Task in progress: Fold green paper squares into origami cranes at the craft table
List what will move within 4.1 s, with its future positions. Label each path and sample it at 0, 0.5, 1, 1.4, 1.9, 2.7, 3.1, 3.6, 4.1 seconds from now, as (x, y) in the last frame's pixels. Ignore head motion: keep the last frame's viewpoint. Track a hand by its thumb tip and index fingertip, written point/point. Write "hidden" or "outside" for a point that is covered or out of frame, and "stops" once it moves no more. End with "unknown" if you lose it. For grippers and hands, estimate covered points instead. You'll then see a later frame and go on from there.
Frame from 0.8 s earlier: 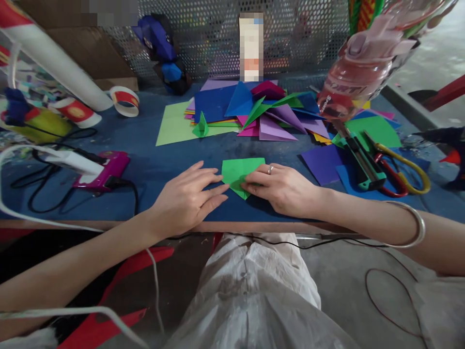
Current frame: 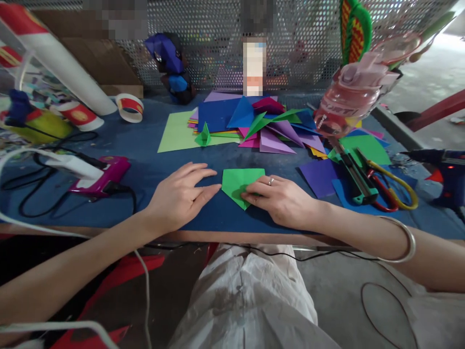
green origami paper: (242, 185) (246, 179) (245, 179) (243, 179) (247, 185) (251, 159) (239, 163) (239, 186) (240, 191)
left hand: (214, 190)/(220, 190) (245, 162)/(244, 156) (234, 155)/(236, 153) (235, 155)/(237, 152) (238, 173)/(241, 155) (244, 161)/(245, 158) (237, 158)/(237, 156) (241, 171)/(247, 169) (240, 183)/(244, 177)
right hand: (259, 198)/(243, 198) (268, 182)/(244, 178) (249, 165)/(251, 159) (255, 171)/(250, 157) (257, 176)/(246, 159) (260, 153)/(259, 129) (267, 156)/(251, 143) (251, 194)/(246, 196) (250, 207)/(248, 207)

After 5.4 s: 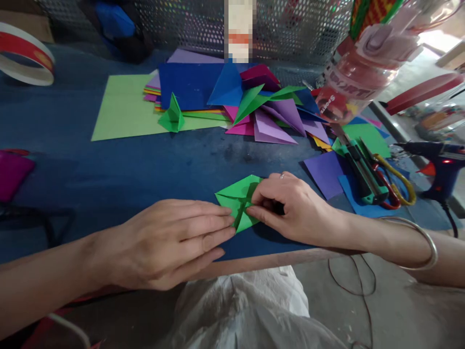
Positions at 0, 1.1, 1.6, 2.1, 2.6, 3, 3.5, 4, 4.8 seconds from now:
green origami paper: (240, 202) (241, 197) (241, 199) (240, 200) (241, 200) (242, 200) (245, 199) (246, 200) (252, 196)
left hand: (212, 246)/(237, 238) (233, 263)/(249, 226) (231, 257)/(248, 230) (226, 255)/(247, 231) (228, 261)/(246, 231) (229, 260)/(245, 231) (218, 254)/(242, 232) (213, 262)/(240, 238) (225, 218)/(240, 213)
right hand: (249, 208)/(259, 212) (244, 212)/(254, 212) (244, 210)/(255, 209) (246, 209)/(251, 201) (245, 210)/(251, 202) (245, 215)/(254, 200) (263, 205)/(268, 195) (265, 205)/(267, 194) (270, 185)/(262, 180)

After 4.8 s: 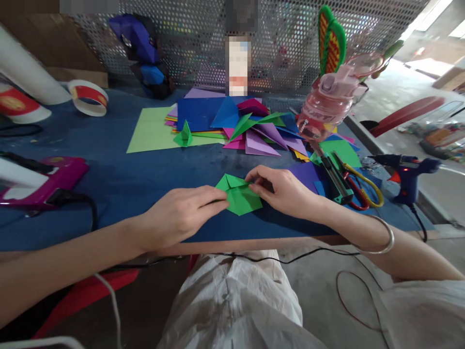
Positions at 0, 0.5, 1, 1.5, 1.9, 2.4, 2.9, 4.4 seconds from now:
green origami paper: (238, 194) (235, 192) (233, 198) (228, 195) (227, 194) (227, 194) (230, 191) (234, 194)
left hand: (214, 206)/(228, 206) (206, 198)/(225, 201) (205, 211)/(227, 216) (201, 220)/(231, 219) (200, 223)/(232, 216) (202, 223)/(232, 218) (219, 236)/(234, 213) (215, 245)/(229, 221)
right hand: (254, 186)/(247, 182) (253, 198)/(238, 199) (248, 216)/(243, 219) (237, 200)/(240, 203) (238, 199)/(244, 205) (238, 198)/(244, 205) (240, 198)/(240, 198) (244, 202)/(246, 175)

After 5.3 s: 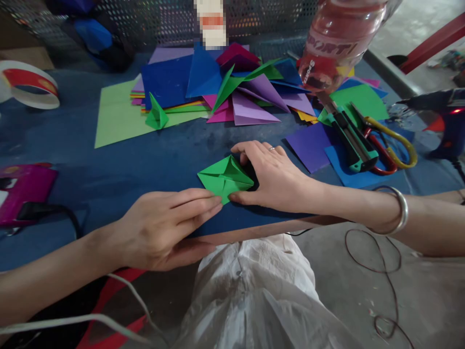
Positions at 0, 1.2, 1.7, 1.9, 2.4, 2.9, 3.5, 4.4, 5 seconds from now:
green origami paper: (225, 178) (225, 172) (199, 160) (195, 138) (204, 129) (206, 138) (195, 154) (201, 116) (209, 121)
left hand: (207, 238)/(225, 211) (221, 142)/(221, 139) (196, 149)/(206, 145) (199, 140)/(204, 139) (198, 130)/(201, 146) (195, 139)/(195, 97) (185, 117)/(193, 143) (198, 143)/(196, 129) (197, 138)/(195, 138)
right hand: (235, 192)/(233, 155) (233, 148)/(226, 151) (197, 127)/(188, 123) (195, 135)/(205, 105) (196, 156)/(218, 115) (203, 158)/(211, 104) (204, 173)/(208, 165) (203, 139)/(212, 129) (198, 131)/(209, 124)

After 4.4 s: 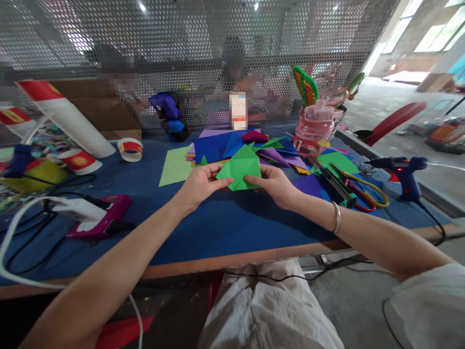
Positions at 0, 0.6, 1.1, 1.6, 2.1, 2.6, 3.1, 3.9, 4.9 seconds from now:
green origami paper: (241, 169) (246, 171) (248, 172) (248, 180) (243, 183) (239, 181) (237, 181) (227, 180) (241, 186)
left hand: (241, 182)/(235, 175) (239, 180)/(235, 180) (238, 180)/(236, 182) (238, 183)/(236, 183) (235, 180)/(231, 166) (233, 180)/(237, 177) (241, 185)/(236, 184) (236, 177)/(233, 180) (242, 190)/(251, 184)
right hand: (242, 180)/(244, 175) (243, 176)/(244, 173) (245, 170)/(244, 173) (241, 179)/(242, 183) (237, 191)/(239, 190) (238, 190)/(238, 185) (243, 186)/(243, 186) (249, 187)/(236, 183) (246, 190)/(238, 176)

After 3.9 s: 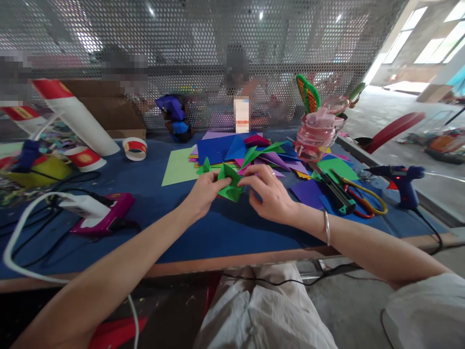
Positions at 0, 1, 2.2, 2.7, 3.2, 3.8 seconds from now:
green origami paper: (230, 182) (243, 189) (241, 186) (242, 185) (246, 182) (249, 177)
left hand: (238, 180)/(235, 183) (244, 193)/(253, 188) (240, 186)/(241, 192) (239, 187)/(236, 196) (238, 183)/(234, 195) (240, 182)/(239, 194)
right hand: (251, 190)/(238, 186) (248, 193)/(240, 179) (247, 193)/(236, 175) (246, 190)/(237, 185) (249, 185)/(245, 187) (251, 180)/(253, 185)

